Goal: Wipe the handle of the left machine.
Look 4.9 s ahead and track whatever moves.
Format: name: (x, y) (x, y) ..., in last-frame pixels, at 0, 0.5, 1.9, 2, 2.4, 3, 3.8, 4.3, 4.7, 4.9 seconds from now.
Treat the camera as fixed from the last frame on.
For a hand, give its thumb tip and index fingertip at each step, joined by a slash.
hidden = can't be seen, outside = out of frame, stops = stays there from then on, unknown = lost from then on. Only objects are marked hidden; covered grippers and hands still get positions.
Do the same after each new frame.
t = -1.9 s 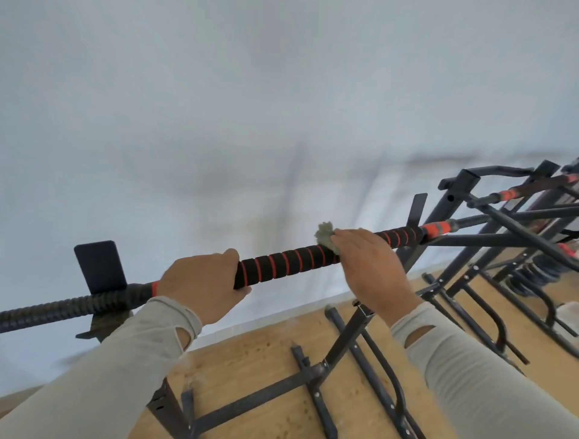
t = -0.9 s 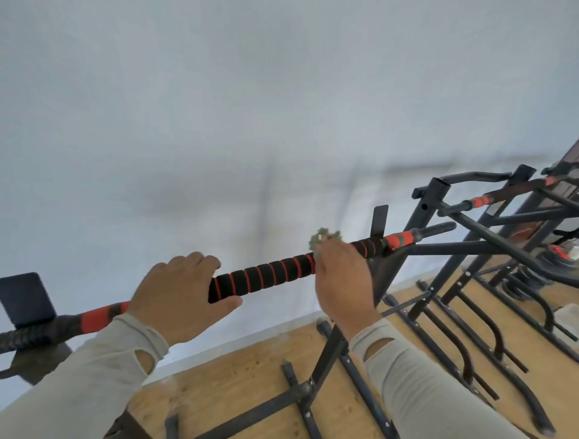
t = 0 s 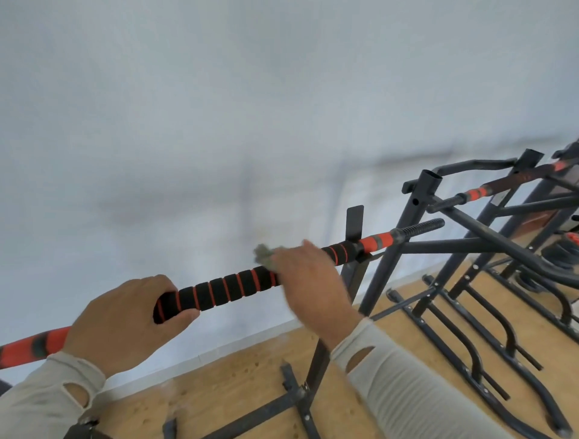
green cloth: (266, 256) (306, 247) (299, 244) (272, 251) (164, 281) (179, 280) (330, 238) (226, 266) (307, 239) (157, 283)
barbell bar with black and red foam grip: (237, 286) (221, 291) (199, 292) (200, 292) (200, 292) (212, 294) (208, 293) (203, 294) (210, 290) (217, 288)
left hand: (195, 305)/(171, 306) (159, 336)/(141, 296) (127, 335)/(111, 306) (120, 323)/(103, 297) (116, 322)/(90, 318) (134, 326)/(107, 300) (123, 324)/(117, 303) (126, 332)/(104, 324) (129, 333)/(112, 323) (127, 328)/(115, 303)
right hand: (292, 269)/(263, 260) (315, 257)/(316, 259) (298, 258)/(299, 246) (270, 265)/(271, 259) (193, 301)/(179, 283) (194, 294)/(181, 301) (334, 254)/(328, 254) (258, 281)/(222, 265) (310, 259)/(303, 255) (159, 310)/(154, 299)

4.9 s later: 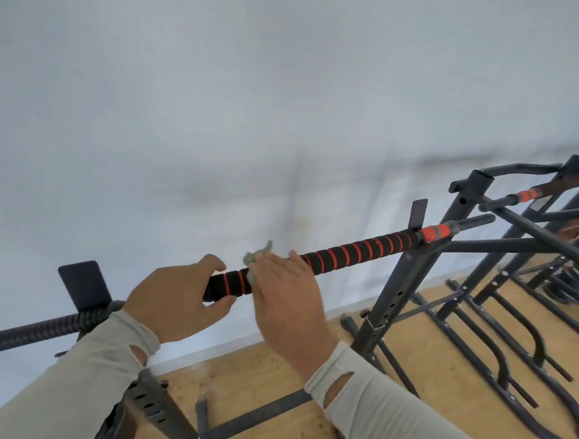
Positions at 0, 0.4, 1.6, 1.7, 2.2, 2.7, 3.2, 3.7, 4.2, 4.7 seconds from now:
green cloth: (255, 257) (337, 239) (396, 224) (398, 221) (228, 260) (400, 225) (321, 244) (325, 243) (397, 224) (230, 260)
barbell bar with black and red foam grip: (306, 265) (293, 269) (299, 267) (301, 266) (304, 266) (301, 267) (302, 266) (296, 266) (300, 265) (301, 264)
left hand: (231, 295)/(218, 273) (227, 301)/(212, 285) (228, 295)/(218, 286) (231, 291)/(226, 287) (224, 306)/(217, 270) (231, 293)/(214, 282) (234, 288)/(223, 266) (226, 301)/(210, 291) (231, 292)/(224, 265) (227, 284)/(216, 266)
right hand: (259, 280)/(251, 271) (361, 261)/(349, 245) (416, 244)/(405, 238) (418, 241)/(406, 237) (230, 298)/(217, 288) (422, 246)/(417, 249) (331, 270)/(318, 272) (354, 261)/(339, 264) (397, 248)/(396, 244) (242, 282)/(231, 273)

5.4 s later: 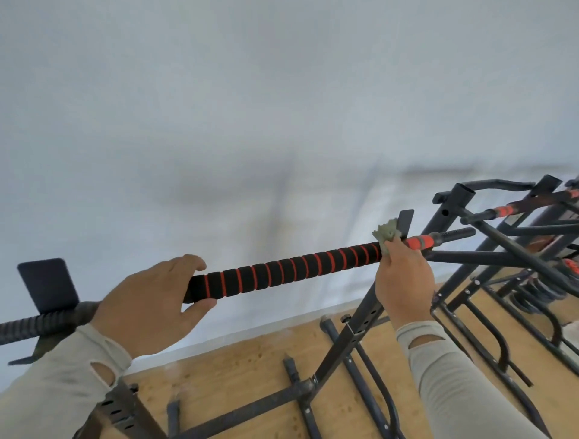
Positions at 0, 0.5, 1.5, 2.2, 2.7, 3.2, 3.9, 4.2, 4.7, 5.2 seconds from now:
green cloth: (386, 233) (224, 263) (228, 264) (385, 234) (219, 259) (388, 236) (201, 268) (348, 242) (360, 246) (205, 282)
barbell bar with black and red foam grip: (284, 271) (290, 269) (291, 269) (279, 271) (289, 269) (280, 272) (288, 272) (281, 274) (286, 271) (317, 260)
left hand: (215, 296)/(207, 266) (205, 305)/(199, 277) (202, 298)/(186, 285) (201, 290)/(194, 283) (213, 292)/(184, 273) (215, 304)/(202, 282) (202, 298)/(186, 289) (204, 305)/(191, 286) (202, 296)/(184, 293) (165, 314)/(170, 270)
right hand: (390, 255)/(386, 258) (234, 294)/(226, 277) (232, 295)/(221, 285) (402, 253)/(396, 245) (224, 292)/(216, 274) (403, 262)/(395, 246) (214, 301)/(201, 284) (366, 268)/(361, 249) (355, 274)/(352, 277) (219, 306)/(210, 294)

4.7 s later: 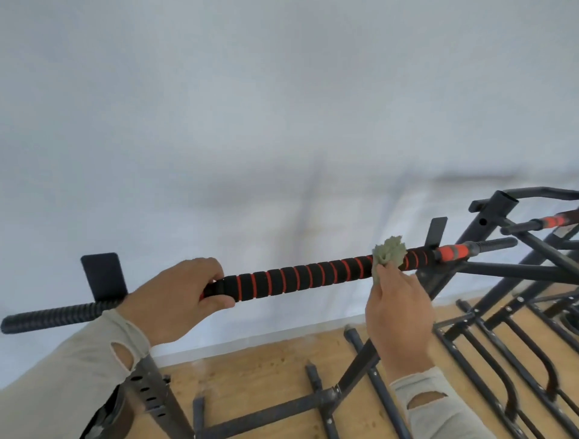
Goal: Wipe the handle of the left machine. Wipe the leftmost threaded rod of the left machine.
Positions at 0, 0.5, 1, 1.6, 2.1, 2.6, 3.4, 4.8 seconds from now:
green cloth: (389, 253) (238, 281) (227, 309) (163, 293) (76, 305) (84, 300) outside hidden
barbell bar with black and red foam grip: (312, 275) (344, 266) (343, 264) (343, 264) (352, 270) (360, 274) (365, 272) (374, 270)
left hand: (234, 294)/(218, 291) (201, 308)/(207, 268) (23, 379)/(17, 338) outside (15, 319)/(18, 318) (2, 331)/(14, 315) (4, 337)/(6, 332) (5, 338)/(5, 330)
right hand: (383, 282)/(381, 284) (250, 304)/(241, 292) (247, 298)/(229, 305) (185, 272)/(169, 278) (71, 308)/(100, 320) (125, 328)/(111, 316) outside (42, 310)/(34, 317)

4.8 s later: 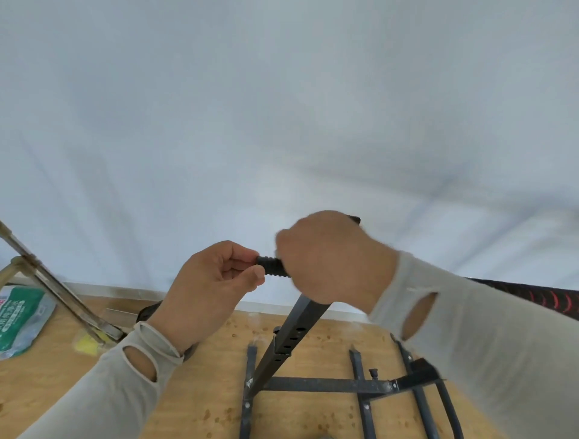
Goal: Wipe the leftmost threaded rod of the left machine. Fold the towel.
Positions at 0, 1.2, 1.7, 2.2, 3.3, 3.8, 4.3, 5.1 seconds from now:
green cloth: hidden hidden (378, 250) (250, 252) (271, 252) (261, 272) (348, 240) (475, 421)
barbell bar with black and red foam grip: (543, 297) (539, 291) (531, 308) (532, 296) (525, 296) (521, 293) (527, 295) (527, 295)
left hand: (260, 270)/(258, 262) (237, 277)/(259, 279) (253, 258)/(263, 254) (255, 263)/(264, 265) (254, 267)/(259, 264) (254, 266)/(265, 265) (257, 249)/(258, 236) (481, 369)/(468, 369)
right hand: (302, 255)/(298, 260) (268, 286)/(274, 297) (395, 238)/(402, 245) (263, 247)/(261, 243) (284, 249)/(281, 250) (280, 279)/(274, 273) (370, 227)/(367, 235) (516, 380)/(514, 405)

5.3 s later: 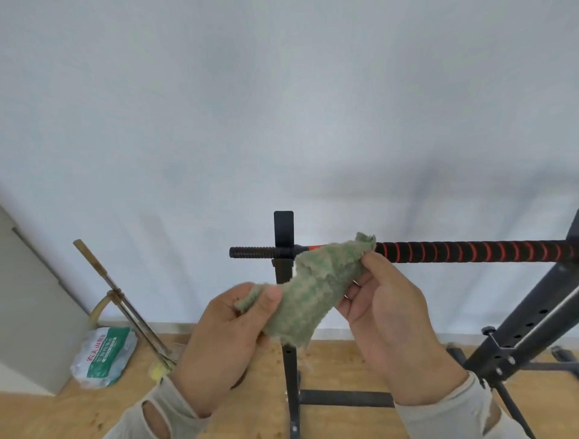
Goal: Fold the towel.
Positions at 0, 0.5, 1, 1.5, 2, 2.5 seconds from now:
green cloth: (308, 288) (315, 363) (276, 307) (254, 297) (235, 251) (241, 251)
left hand: (281, 282)/(279, 313) (272, 267)/(264, 274) (253, 265)/(261, 287) (211, 240)/(213, 263) (181, 206)/(192, 220) (213, 225)/(216, 237)
right hand: (360, 256)/(337, 250) (288, 292)/(289, 310) (312, 290)/(305, 283) (300, 280)/(303, 297) (260, 215)/(268, 207) (283, 231)/(278, 223)

